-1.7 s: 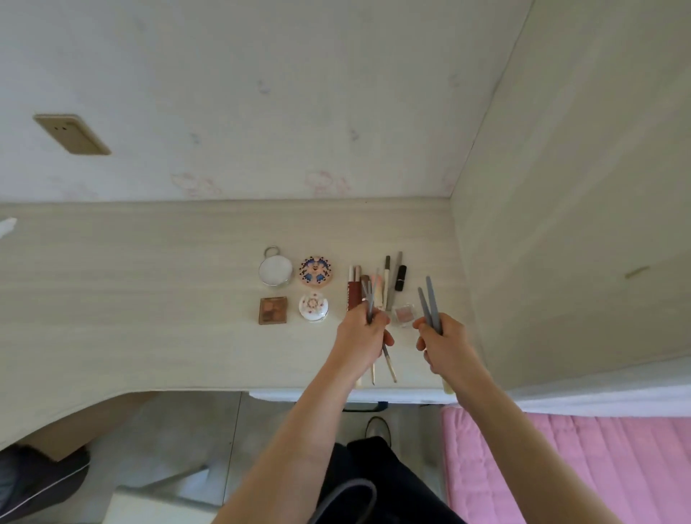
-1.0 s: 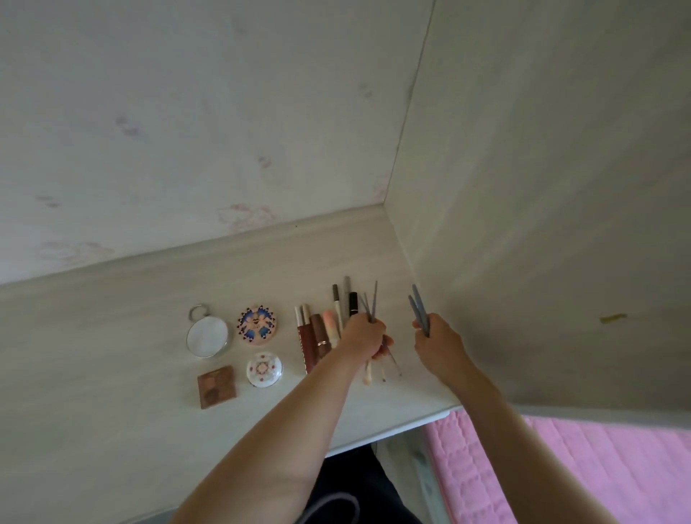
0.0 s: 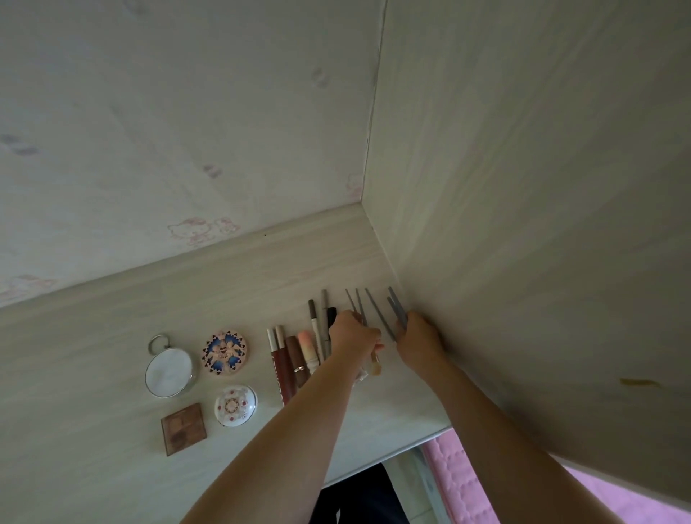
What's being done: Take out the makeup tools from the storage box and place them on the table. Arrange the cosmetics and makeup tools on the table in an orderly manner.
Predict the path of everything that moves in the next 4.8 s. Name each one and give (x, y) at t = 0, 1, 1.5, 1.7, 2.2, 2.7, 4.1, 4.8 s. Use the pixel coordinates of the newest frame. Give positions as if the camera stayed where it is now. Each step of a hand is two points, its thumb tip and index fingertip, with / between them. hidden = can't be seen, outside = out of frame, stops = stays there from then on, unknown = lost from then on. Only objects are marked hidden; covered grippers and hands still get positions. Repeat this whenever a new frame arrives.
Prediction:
pair of thick gray-handled makeup brushes: (404, 319) (398, 310) (388, 323) stops
left hand: (374, 336)/(368, 325) (368, 337)/(367, 330) (362, 330)/(369, 324) (344, 325)/(352, 315) (240, 363)/(247, 339) (137, 406)/(144, 378) (139, 412)/(128, 371) (163, 397)/(149, 358)
right hand: (400, 329)/(403, 328) (395, 315)/(398, 312) (397, 323)/(399, 318) (394, 317)/(395, 308) (312, 334)/(320, 313) (206, 402)/(218, 372) (165, 407)/(173, 368) (146, 384)/(178, 346)

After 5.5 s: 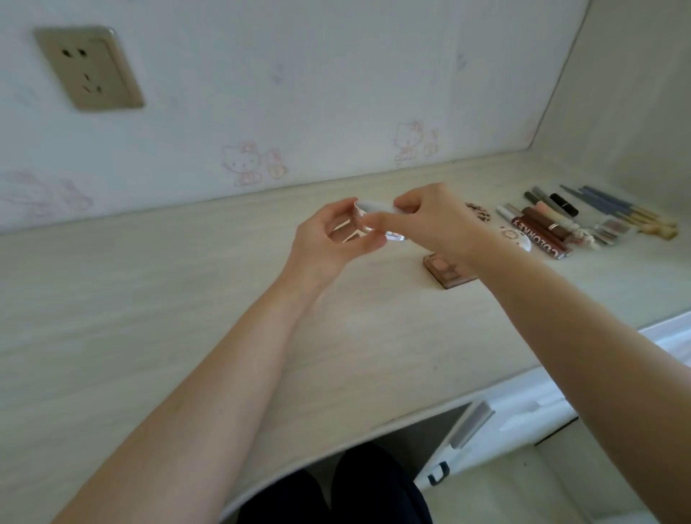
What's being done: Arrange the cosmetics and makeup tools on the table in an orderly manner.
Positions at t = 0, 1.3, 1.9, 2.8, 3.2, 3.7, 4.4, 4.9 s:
white and silver cushion compact with ring: (379, 219) (188, 289) (183, 286) (198, 282) (201, 277) (205, 272) (221, 300) (216, 307)
left hand: (381, 240)/(358, 205) (189, 308)/(177, 257) (187, 302)/(176, 264) (195, 305)/(184, 270) (193, 303)/(184, 270) (199, 299)/(208, 255) (226, 334)/(206, 258) (218, 332)/(192, 308)
right hand: (362, 217)/(419, 218) (194, 287)/(195, 276) (183, 290)/(194, 275) (207, 251)/(201, 273) (196, 231)/(227, 273) (187, 217)/(228, 250) (216, 273)/(202, 275) (212, 282)/(201, 282)

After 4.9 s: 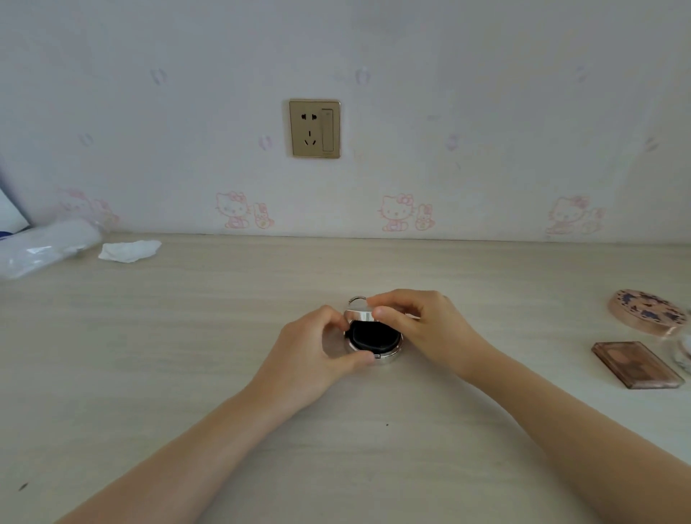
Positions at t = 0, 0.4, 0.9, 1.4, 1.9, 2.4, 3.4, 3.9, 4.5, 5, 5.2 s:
white and silver cushion compact with ring: (374, 335) (373, 328) (379, 326) (376, 323) (371, 303) (367, 280) (352, 281) (349, 278) (339, 266) stops
left hand: (377, 360)/(352, 330) (381, 359)/(367, 314) (383, 366)/(374, 313) (381, 357)/(371, 306) (369, 336)/(357, 293) (367, 307)/(358, 269) (358, 304)/(348, 275) (351, 297)/(347, 271) (340, 285)/(336, 262) (334, 302)/(332, 270) (376, 312)/(376, 283)
right hand: (375, 311)/(365, 309) (381, 275)/(394, 312) (386, 241)/(391, 283) (386, 249)/(371, 270) (391, 260)/(365, 282) (390, 226)/(364, 246) (372, 251)/(365, 255) (360, 288)/(354, 281) (351, 275)/(348, 262) (408, 296)/(405, 270) (459, 312)/(454, 283)

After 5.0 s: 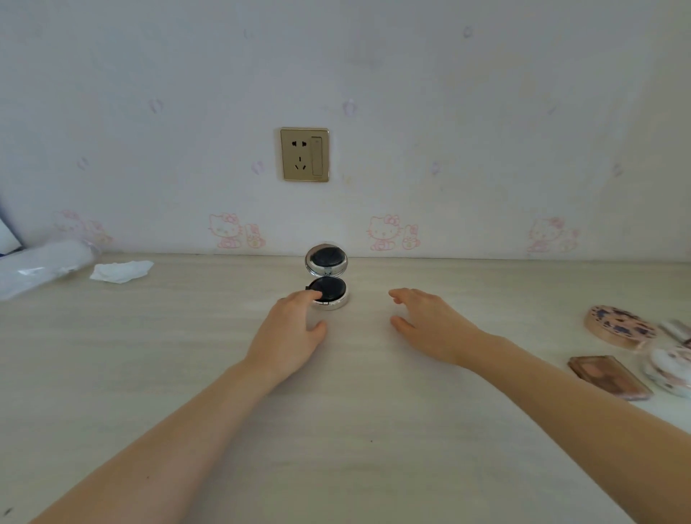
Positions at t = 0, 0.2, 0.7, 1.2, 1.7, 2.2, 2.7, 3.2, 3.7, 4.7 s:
rose-gold compact with blue patterned lid: (621, 326) (621, 326) (604, 325) (589, 323) (581, 310) (535, 271) (434, 262) (367, 303) (370, 331) (375, 342)
left hand: (321, 320)/(320, 289) (361, 330)/(361, 301) (522, 337)/(517, 314) (613, 337)/(584, 307) (623, 323)/(599, 309) (572, 269)/(534, 258) (456, 266)/(438, 251) (371, 304)/(367, 287) (372, 334)/(362, 310) (369, 358)/(369, 307)
right hand: (392, 313)/(390, 288) (440, 328)/(435, 300) (605, 336)/(593, 312) (634, 311)/(631, 295) (651, 302)/(617, 293) (590, 274)/(574, 269) (469, 274)/(468, 271) (383, 321)/(391, 297) (371, 365)/(372, 297) (372, 373)/(377, 307)

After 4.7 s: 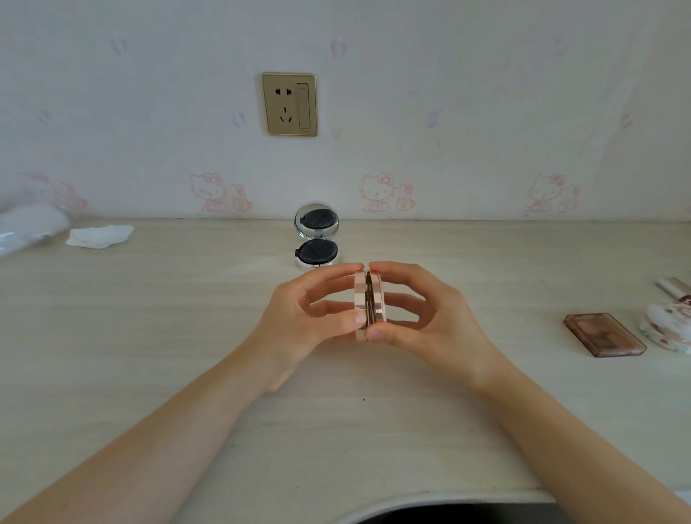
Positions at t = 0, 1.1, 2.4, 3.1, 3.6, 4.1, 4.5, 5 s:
rose-gold compact with blue patterned lid: (369, 305) (380, 310) (367, 299) (370, 301) (382, 260) (375, 249) stops
left hand: (362, 318)/(362, 267) (359, 314)/(376, 295) (377, 331)/(368, 295) (376, 329)/(371, 297) (394, 278)/(384, 258) (380, 262)/(370, 250) (378, 260)/(367, 248) (428, 282)/(420, 256)
right hand: (365, 333)/(371, 265) (416, 262)/(394, 268) (370, 238)/(363, 261) (377, 324)/(374, 289) (392, 277)/(388, 260) (383, 263)/(377, 244) (384, 262)/(383, 244) (477, 290)/(472, 256)

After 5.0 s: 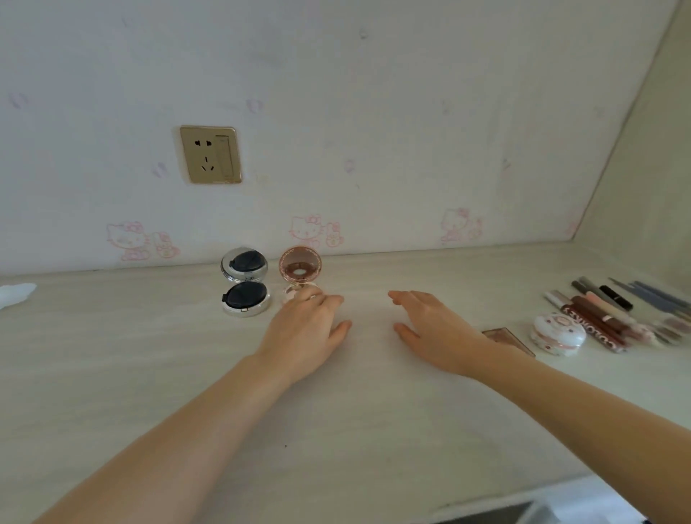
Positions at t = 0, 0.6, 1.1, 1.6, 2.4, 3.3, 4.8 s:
round white compact with pink floral design: (558, 334) (558, 334) (552, 327) (517, 302) (347, 307) (286, 319) (289, 322)
left hand: (350, 316)/(343, 291) (531, 343)/(507, 308) (574, 348)/(541, 326) (536, 321)/(513, 291) (352, 312)/(344, 289) (280, 324)/(279, 304) (272, 329)/(281, 308)
right hand: (395, 319)/(390, 287) (556, 334)/(546, 303) (556, 331)/(554, 313) (527, 307)/(520, 281) (355, 305)/(346, 293) (295, 332)/(293, 305) (308, 325)/(297, 297)

